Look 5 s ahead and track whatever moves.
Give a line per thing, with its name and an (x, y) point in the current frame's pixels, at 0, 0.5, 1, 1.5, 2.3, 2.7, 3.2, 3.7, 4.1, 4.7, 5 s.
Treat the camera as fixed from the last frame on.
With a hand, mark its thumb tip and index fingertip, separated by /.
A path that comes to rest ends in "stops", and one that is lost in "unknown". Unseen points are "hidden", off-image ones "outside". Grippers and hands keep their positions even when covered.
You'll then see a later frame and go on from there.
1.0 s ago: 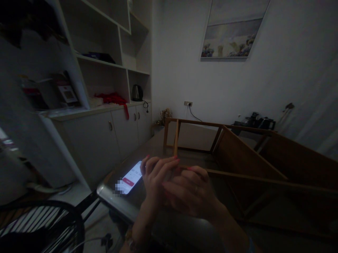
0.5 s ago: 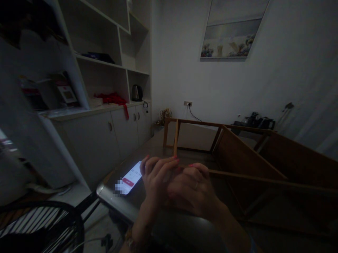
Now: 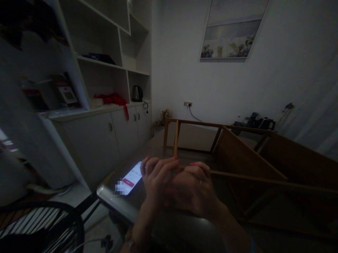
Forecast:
right hand: (172, 187)/(172, 184) (170, 184)/(172, 187) (170, 188)/(164, 185) (168, 188)/(164, 185) (170, 187)/(166, 187) (170, 187)/(165, 185) (175, 191)/(165, 184) (179, 193)/(166, 187) (177, 197)/(168, 188) (167, 191)/(171, 189) (171, 190)/(165, 185)

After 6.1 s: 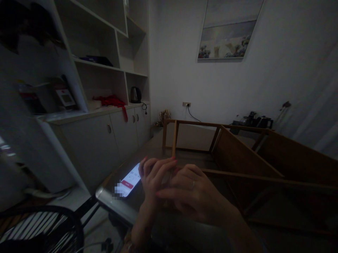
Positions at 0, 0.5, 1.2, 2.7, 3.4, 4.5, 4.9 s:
small metal hex key: hidden hidden (173, 176) (170, 181) (169, 182) (171, 178) hidden
right hand: (172, 197)/(160, 195) (163, 197)/(162, 182) (168, 188)/(167, 184) (169, 189)/(178, 200) (171, 185)/(174, 202) (171, 192)/(171, 187) (173, 190)/(170, 188)

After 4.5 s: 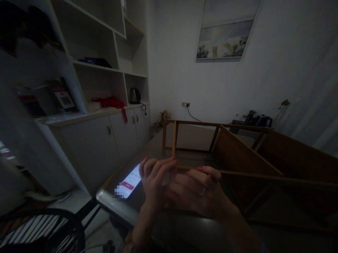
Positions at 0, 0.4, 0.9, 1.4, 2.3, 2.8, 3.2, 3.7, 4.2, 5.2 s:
right hand: (171, 192)/(171, 187) (174, 190)/(170, 188) (181, 191)/(173, 190) (173, 190)/(168, 189) (163, 189)/(166, 187) (167, 184)/(171, 182) (166, 187)/(161, 183) (162, 193)/(156, 184) (163, 193)/(156, 184) (170, 193)/(167, 190)

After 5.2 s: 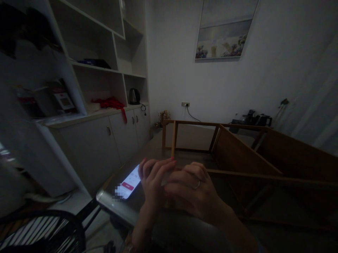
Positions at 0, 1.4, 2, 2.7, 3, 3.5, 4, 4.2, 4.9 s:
right hand: (169, 193)/(167, 190) (166, 190)/(155, 174) (166, 189)/(163, 191) (165, 192)/(162, 192) (167, 190)/(162, 189) (169, 192)/(167, 189) (170, 192)/(167, 189) (168, 195)/(167, 191) (167, 190)/(165, 188)

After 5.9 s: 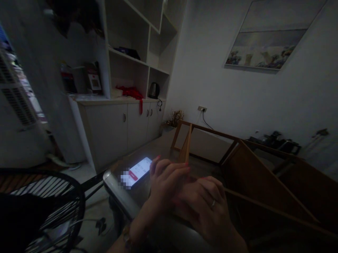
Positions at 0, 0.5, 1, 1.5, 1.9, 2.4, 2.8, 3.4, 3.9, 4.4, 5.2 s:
left hand: (184, 175)/(189, 170) (186, 177)/(189, 170) (182, 173)/(187, 170) (186, 177)/(188, 168) (189, 177)/(189, 170) (185, 176)/(189, 169) (184, 175)/(188, 167) (184, 174)/(190, 169) (185, 170)/(190, 170) (194, 175)/(189, 170) (193, 175)/(189, 171)
right hand: (180, 196)/(180, 198) (178, 198)/(170, 192) (175, 200)/(172, 200) (178, 199)/(173, 196) (183, 204)/(180, 200) (176, 201)/(175, 198) (174, 196)/(175, 192) (175, 198)/(171, 194) (174, 197)/(169, 199) (175, 196)/(169, 196) (182, 198)/(183, 202)

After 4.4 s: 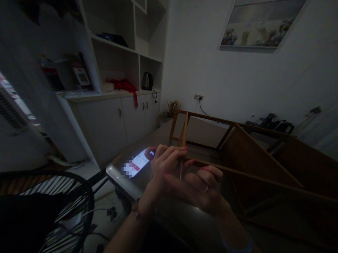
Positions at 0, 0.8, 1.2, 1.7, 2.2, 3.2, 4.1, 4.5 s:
right hand: (175, 178)/(168, 178) (180, 178)/(181, 181) (179, 182)/(174, 178) (183, 187)/(169, 178) (174, 186)/(177, 182) (173, 184)/(171, 179) (180, 183)/(172, 175) (183, 180)/(176, 171)

